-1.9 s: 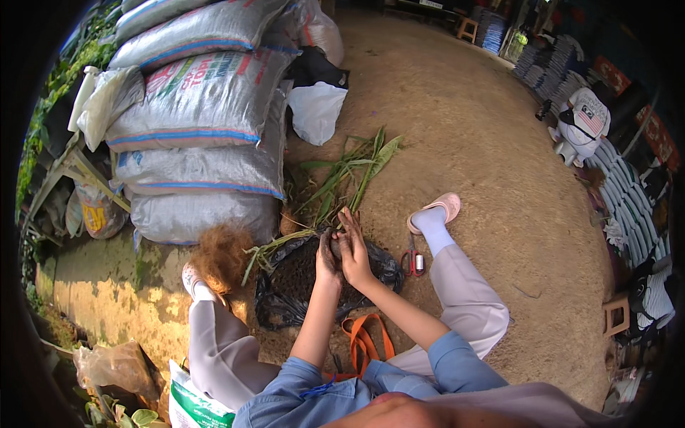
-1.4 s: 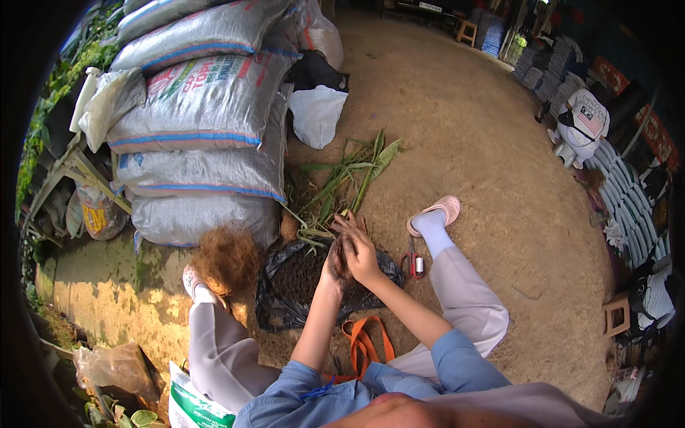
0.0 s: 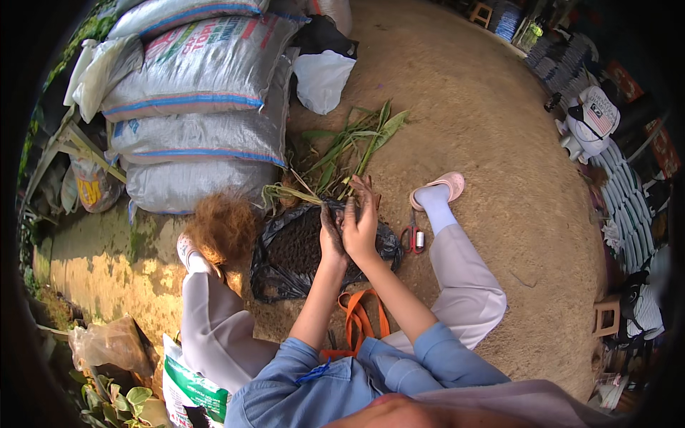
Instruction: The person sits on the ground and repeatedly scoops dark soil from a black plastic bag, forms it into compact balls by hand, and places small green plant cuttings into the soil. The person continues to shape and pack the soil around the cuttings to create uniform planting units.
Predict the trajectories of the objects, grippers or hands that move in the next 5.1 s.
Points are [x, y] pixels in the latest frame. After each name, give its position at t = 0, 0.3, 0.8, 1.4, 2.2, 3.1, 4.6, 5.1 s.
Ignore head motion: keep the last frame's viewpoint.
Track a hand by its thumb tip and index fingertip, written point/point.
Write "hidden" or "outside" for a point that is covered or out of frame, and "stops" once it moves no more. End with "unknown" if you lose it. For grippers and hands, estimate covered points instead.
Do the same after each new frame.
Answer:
plant cutting with soil ball: [338, 220] [337, 225] [310, 231] [293, 233] [320, 227] [302, 231] stops
clump of dark soil: hidden hidden hidden hidden hidden [349, 241] [336, 227] [336, 223]
left hand: [323, 204]/[338, 215] [316, 210]/[334, 207] [297, 223]/[308, 214] [279, 227]/[286, 216] [308, 219]/[319, 206] [288, 222]/[299, 210] stops
right hand: [352, 199]/[355, 183] [349, 200]/[352, 187] [362, 198]/[356, 200] [333, 255]/[332, 241] [343, 237]/[342, 232] [351, 230]/[349, 224] [340, 218]/[335, 214] [334, 220]/[332, 215]

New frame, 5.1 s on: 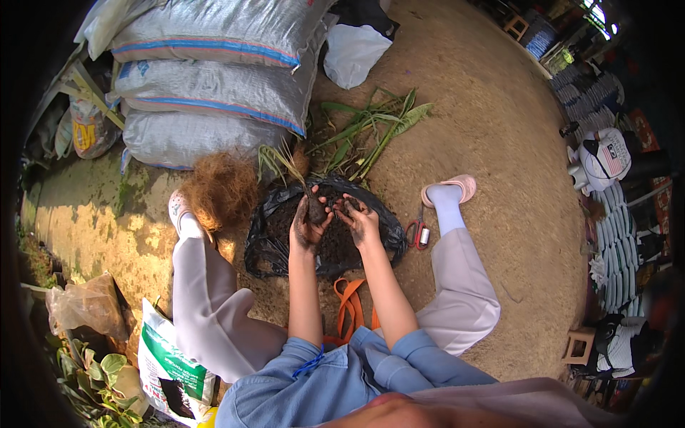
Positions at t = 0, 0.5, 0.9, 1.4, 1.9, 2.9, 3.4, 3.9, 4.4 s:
plant cutting with soil ball: [315, 210] [326, 207] [334, 206] [338, 202] [330, 210] [338, 215] [338, 213] [346, 214] [350, 215]
clump of dark soil: [349, 205] [363, 200] [366, 198] hidden hidden hidden hidden hidden hidden
left hand: [304, 199]/[314, 189] [314, 198]/[325, 189] [326, 201]/[329, 188] [338, 205]/[335, 189] [315, 195]/[335, 196] [328, 201]/[340, 191] [330, 204]/[341, 196] [331, 191]/[353, 204] [330, 192]/[357, 211]
right hand: [348, 202]/[345, 196] [358, 199]/[358, 190] [371, 196]/[365, 187] [348, 210]/[346, 190] [345, 220]/[343, 200] [339, 221]/[336, 204] [340, 231]/[335, 210] [384, 208]/[382, 185] [375, 192]/[370, 180]

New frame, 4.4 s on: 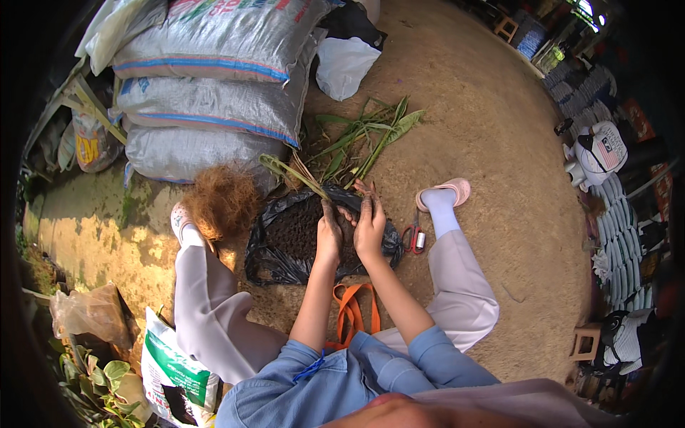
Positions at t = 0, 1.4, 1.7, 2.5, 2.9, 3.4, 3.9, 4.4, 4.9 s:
left hand: [321, 199]/[349, 217] [318, 207]/[336, 198] [330, 203]/[348, 200] [335, 204]/[345, 204] [335, 199]/[349, 195] [334, 204]/[337, 215] [342, 205]/[349, 204] [340, 204]/[354, 208] [329, 206]/[342, 217]
right hand: [364, 197]/[360, 186] [340, 193]/[347, 184] [342, 192]/[357, 181] [378, 193]/[365, 191] [372, 191]/[363, 186] [371, 193]/[364, 185] [359, 196]/[357, 184] [362, 189]/[363, 181] [350, 195]/[358, 184]

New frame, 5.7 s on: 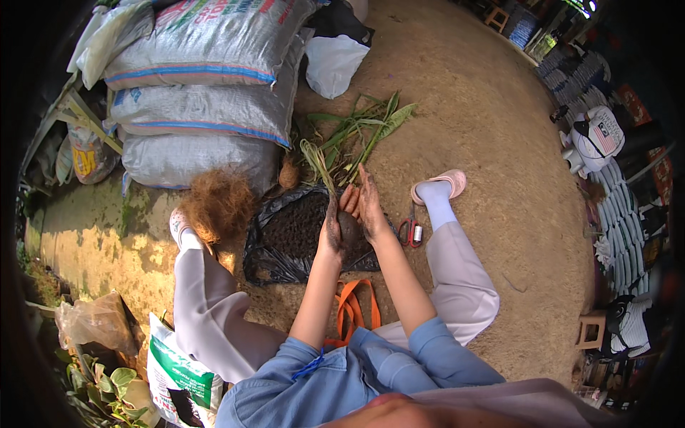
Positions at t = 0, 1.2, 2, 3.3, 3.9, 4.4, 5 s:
plant cutting with soil ball: [346, 225] [349, 226] [356, 223] [348, 225] [348, 222] [351, 222] [323, 217]
left hand: [335, 196]/[352, 186] [338, 200]/[356, 189] [322, 206]/[366, 203] [341, 204]/[353, 192] [334, 203]/[351, 194] [339, 208]/[356, 209] [311, 203]/[323, 200]
right hand: [365, 176]/[359, 170] [378, 181]/[378, 165] [364, 174]/[388, 150] [389, 178]/[365, 160] [362, 194]/[362, 164] [366, 196]/[375, 172] [367, 197]/[360, 197]

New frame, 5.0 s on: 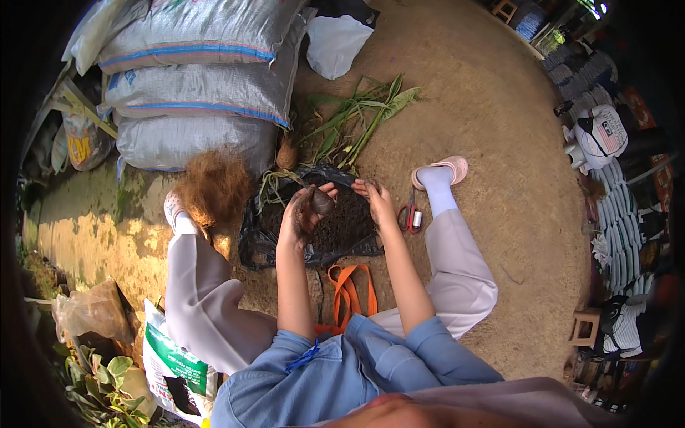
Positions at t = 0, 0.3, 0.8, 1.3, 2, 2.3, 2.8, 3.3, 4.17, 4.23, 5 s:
plant cutting with soil ball: [319, 202] [301, 198] [292, 201] [296, 199] [298, 200] [296, 199] [295, 200] [298, 200] stops
left hand: [307, 187]/[319, 184] [286, 188]/[299, 182] [276, 189]/[290, 186] [281, 190]/[294, 186] [283, 189]/[296, 184] [280, 188]/[294, 183] [277, 189]/[292, 184] [282, 189]/[295, 184] [286, 189]/[300, 184] stops
right hand: [365, 181]/[358, 181] [343, 204]/[343, 203] [343, 189]/[341, 178] [329, 215]/[326, 199] [321, 216]/[319, 208] [340, 187]/[332, 187] [342, 189]/[334, 183] [343, 188]/[335, 182] [337, 186]/[336, 179] [336, 186]/[334, 180] [344, 182]/[337, 176]

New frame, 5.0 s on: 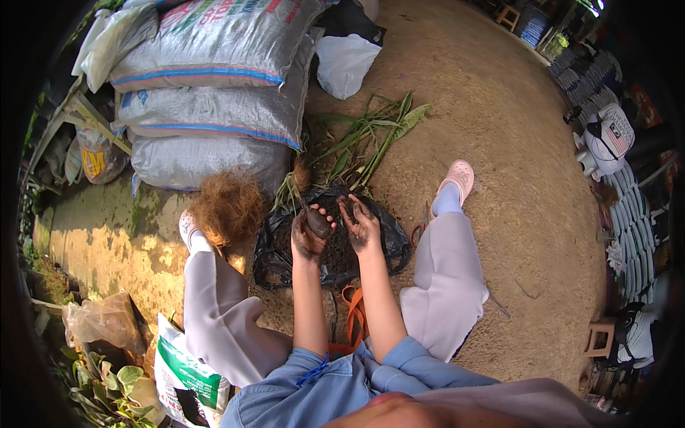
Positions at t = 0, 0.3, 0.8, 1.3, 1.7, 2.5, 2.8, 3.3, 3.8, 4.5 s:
plant cutting with soil ball: [317, 223] [316, 222] [315, 222] [313, 222] [314, 222] [315, 222] [315, 222] [315, 222] [322, 223] [338, 217]
left hand: [301, 212]/[315, 206] [300, 212]/[313, 206] [298, 211]/[313, 206] [298, 212]/[311, 206] [298, 212]/[312, 206] [299, 211]/[312, 207] [299, 211]/[313, 207] [299, 211]/[314, 207] [304, 211]/[327, 198] [336, 213]/[340, 202]
right hand: [357, 203]/[350, 197] [364, 202]/[350, 198] [364, 205]/[352, 203] [356, 212]/[350, 199] [351, 212]/[352, 196] [352, 211]/[351, 203] [349, 211]/[350, 204] [351, 210]/[347, 205] [372, 199]/[358, 190] [363, 208]/[348, 196]

